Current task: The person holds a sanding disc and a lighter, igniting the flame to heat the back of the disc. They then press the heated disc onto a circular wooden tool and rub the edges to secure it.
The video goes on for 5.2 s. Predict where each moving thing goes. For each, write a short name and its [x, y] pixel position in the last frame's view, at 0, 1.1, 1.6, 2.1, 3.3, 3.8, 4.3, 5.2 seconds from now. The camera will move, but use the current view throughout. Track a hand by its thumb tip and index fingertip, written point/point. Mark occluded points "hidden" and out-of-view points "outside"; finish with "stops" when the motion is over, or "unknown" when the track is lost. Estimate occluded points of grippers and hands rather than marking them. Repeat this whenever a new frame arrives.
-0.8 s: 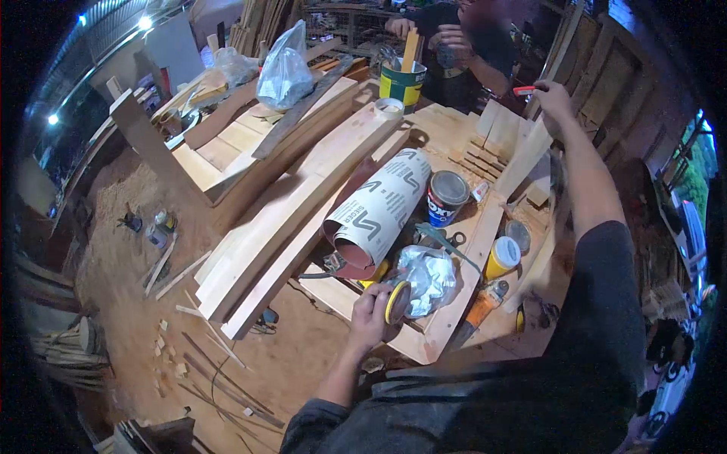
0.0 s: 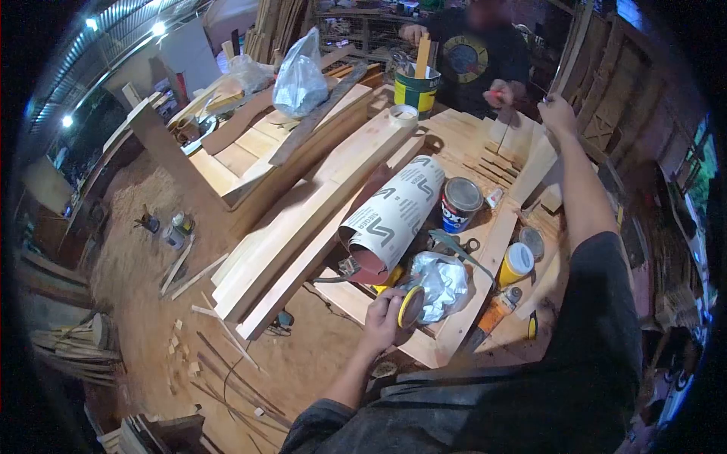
round yellow sanding pad with reddish disc: [410, 306] [448, 402] outside outside hidden outside outside hidden
left hand: [397, 296]/[405, 293] [459, 384]/[469, 390] outside outside unknown
right hand: [542, 102]/[548, 97] outside outside outside outside outside unknown

